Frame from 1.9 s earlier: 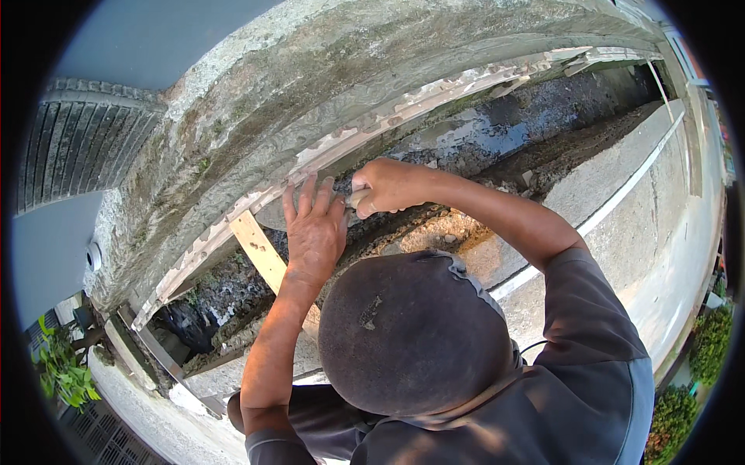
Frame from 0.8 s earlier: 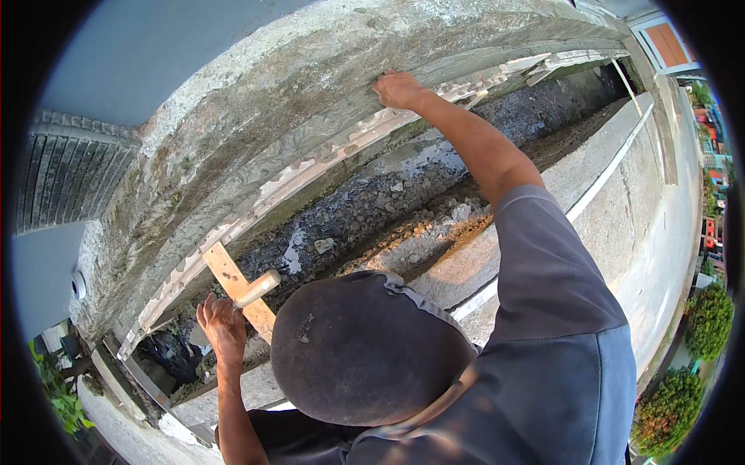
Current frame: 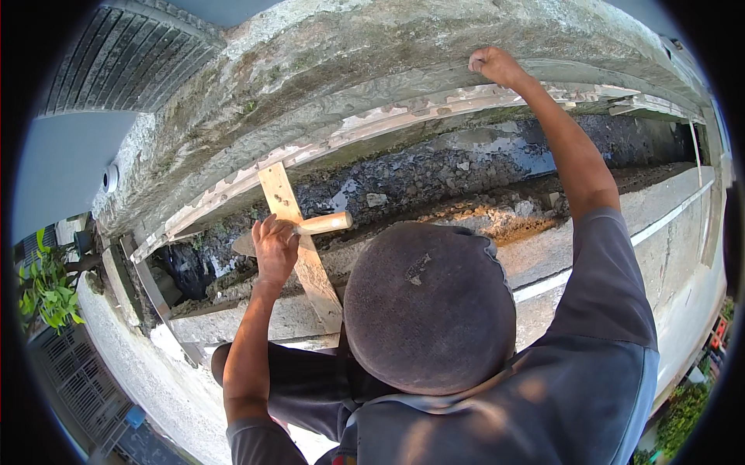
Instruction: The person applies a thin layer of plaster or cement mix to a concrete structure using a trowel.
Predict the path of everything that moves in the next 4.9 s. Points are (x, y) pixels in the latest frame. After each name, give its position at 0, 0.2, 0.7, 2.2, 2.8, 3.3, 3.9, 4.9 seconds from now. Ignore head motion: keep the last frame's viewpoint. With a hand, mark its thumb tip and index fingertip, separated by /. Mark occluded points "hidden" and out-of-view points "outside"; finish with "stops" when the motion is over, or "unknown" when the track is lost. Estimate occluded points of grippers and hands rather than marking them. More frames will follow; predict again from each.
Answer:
pointed trowel with wooden handle: (293, 230) (294, 229) (293, 230) (292, 231) (303, 228) (286, 200) (385, 114) (327, 101)
left hand: (294, 238)/(291, 230) (296, 237)/(293, 228) (297, 237)/(295, 227) (298, 234)/(296, 228) (306, 232)/(304, 222) (335, 222)/(335, 210) (281, 135)/(278, 125) (247, 156)/(245, 143)
right hand: (468, 66)/(469, 68) (451, 74)/(452, 74) (424, 70)/(427, 71) (390, 72)/(394, 73) (393, 94)/(391, 82) (351, 226)/(355, 208) (421, 148)/(414, 121) (366, 118)/(358, 105)

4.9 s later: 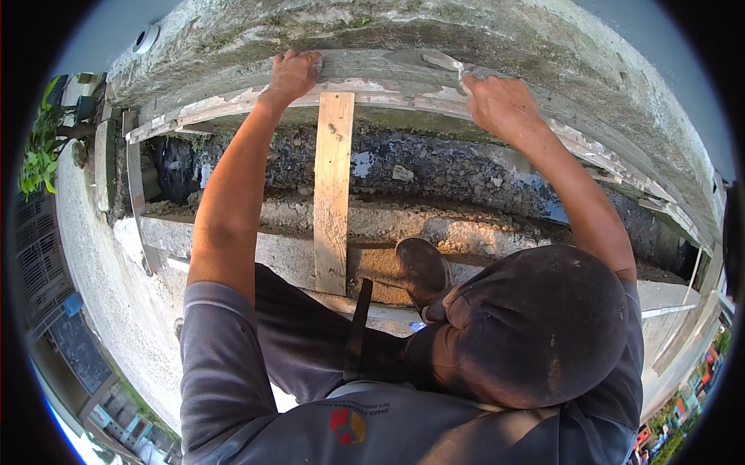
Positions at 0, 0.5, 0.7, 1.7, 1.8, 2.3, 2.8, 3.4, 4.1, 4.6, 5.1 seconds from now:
pointed trowel with wooden handle: (442, 63) (376, 64) (347, 44) (295, 63) (337, 61) (248, 63) (253, 64) (258, 54) (247, 62) (286, 70) (372, 53)
left hand: (313, 73)/(316, 60) (288, 75)/(289, 61) (275, 74)/(275, 56) (271, 224)/(265, 192) (257, 234)/(249, 201) (244, 260)/(234, 220) (235, 259)/(224, 221) (237, 263)/(226, 223) (230, 255)/(220, 219) (246, 220)/(239, 191) (265, 205)/(258, 175)
right hand: (473, 100)/(468, 84) (409, 83)/(405, 72) (399, 75)/(396, 70) (336, 73)/(342, 73) (369, 74)/(377, 76) (275, 69)/(281, 66) (276, 64)/(281, 62) (291, 67)/(299, 66) (278, 68)/(283, 68) (332, 72)/(341, 70) (439, 73)/(440, 73)

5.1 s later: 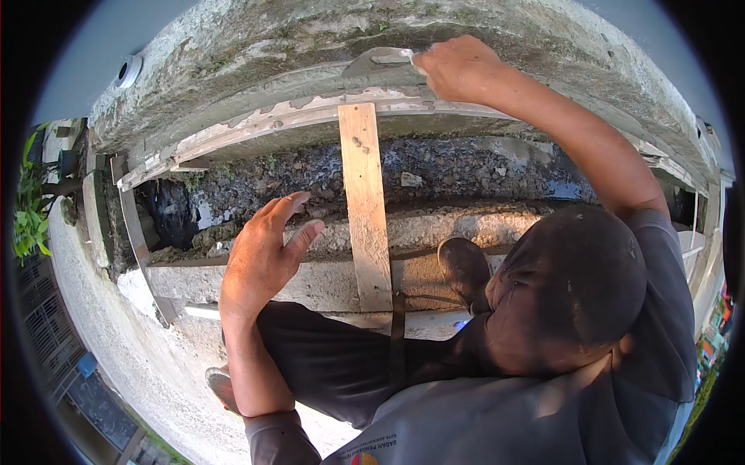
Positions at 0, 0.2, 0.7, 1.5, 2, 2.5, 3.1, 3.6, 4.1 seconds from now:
pointed trowel with wooden handle: (391, 58) (513, 77) (505, 67) (291, 83) (492, 68) (554, 96) (498, 83) (515, 75) (557, 86)
left hand: (318, 228)/(299, 196) (320, 240)/(300, 206) (328, 239)/(307, 208) (340, 286)/(310, 257) (352, 275)/(324, 241) (348, 279)/(322, 246) (346, 271)/(325, 242) (363, 231)/(344, 203) (371, 227)/(352, 198)
right hand: (462, 74)/(460, 73) (539, 91)/(533, 84) (537, 87)/(536, 86) (304, 67)/(309, 65) (519, 63)/(525, 62) (576, 97)/(581, 99) (523, 82)/(528, 88) (552, 80)/(549, 76) (584, 106)/(581, 95)

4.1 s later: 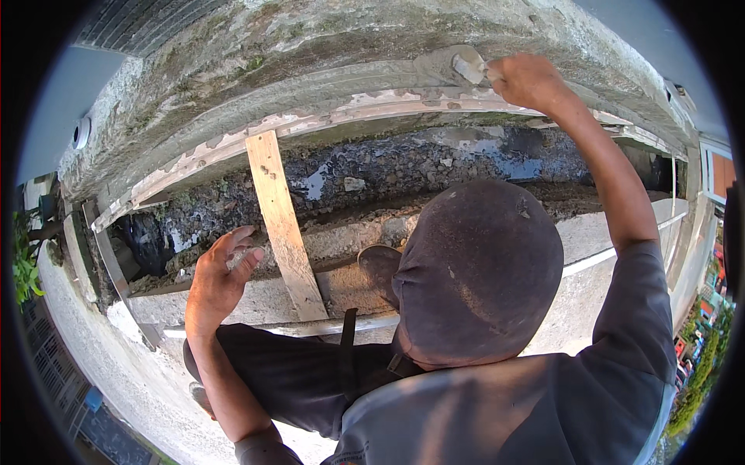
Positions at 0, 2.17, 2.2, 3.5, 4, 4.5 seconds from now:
pointed trowel with wooden handle: (467, 66) (473, 71) (472, 71) (390, 68) (205, 121) (325, 78)
left hand: (260, 255)/(248, 230) (273, 237)/(264, 216) (274, 236)/(265, 216) (271, 265)/(255, 238) (263, 313)/(241, 283) (268, 302)/(248, 270)
right hand: (502, 83)/(499, 71) (512, 106)/(505, 90) (506, 103)/(500, 90) (433, 92)/(425, 75) (235, 110)/(239, 101) (376, 81)/(373, 66)

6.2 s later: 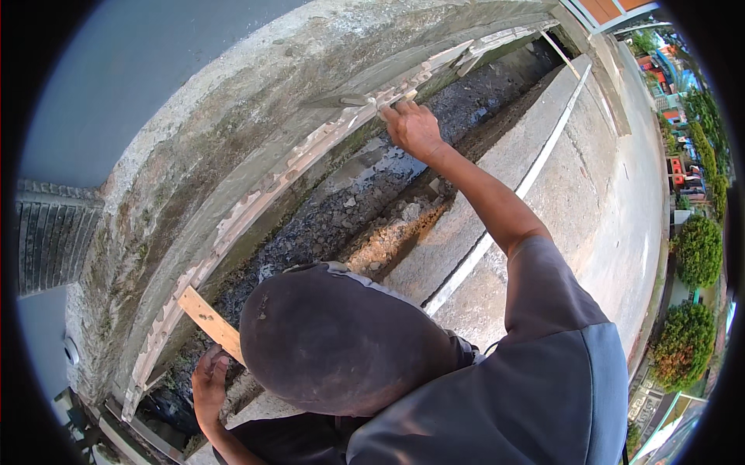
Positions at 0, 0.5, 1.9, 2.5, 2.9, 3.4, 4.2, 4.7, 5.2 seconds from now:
pointed trowel with wooden handle: (354, 101) (357, 158) (296, 146) (199, 225) (168, 344) (199, 331) (612, 338) (641, 301) (653, 287)
red mortar bucket: outside outside outside outside outside outside outside hidden (710, 191)
left hand: (223, 359)/(219, 348) (208, 226)/(200, 227) (197, 416)/(197, 416) outside outside outside outside outside (516, 199)/(511, 221)
right hand: (391, 122)/(386, 111) (370, 199)/(372, 191) (335, 171)/(328, 152) (233, 221)/(218, 212) (182, 312)/(167, 310) (239, 334)/(226, 316) (620, 357)/(620, 359) (643, 324)/(639, 330) (654, 308)/(654, 313)

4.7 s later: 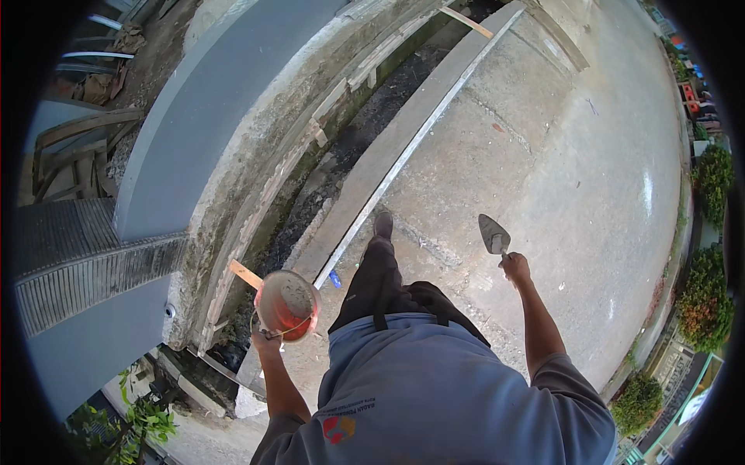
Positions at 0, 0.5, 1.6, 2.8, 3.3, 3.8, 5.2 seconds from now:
pointed trowel with wooden handle: (496, 238) (529, 224) (471, 71) (381, 97) (371, 116) (383, 124) (327, 72)
red mortar bucket: (287, 306) (321, 195) (402, 78) (400, 86) (401, 96) stops
left hand: (255, 322)/(261, 330) (284, 211)/(287, 217) (388, 109)/(389, 112) (378, 127)/(378, 128) (371, 135)/(371, 137) (376, 132)/(374, 134) (371, 137)/(372, 140)
right hand: (502, 259)/(503, 265) (530, 245)/(532, 250) (491, 74)/(492, 74) (392, 86)/(390, 85) (379, 107)/(379, 106) (386, 115)/(385, 111) (337, 68)/(338, 67)

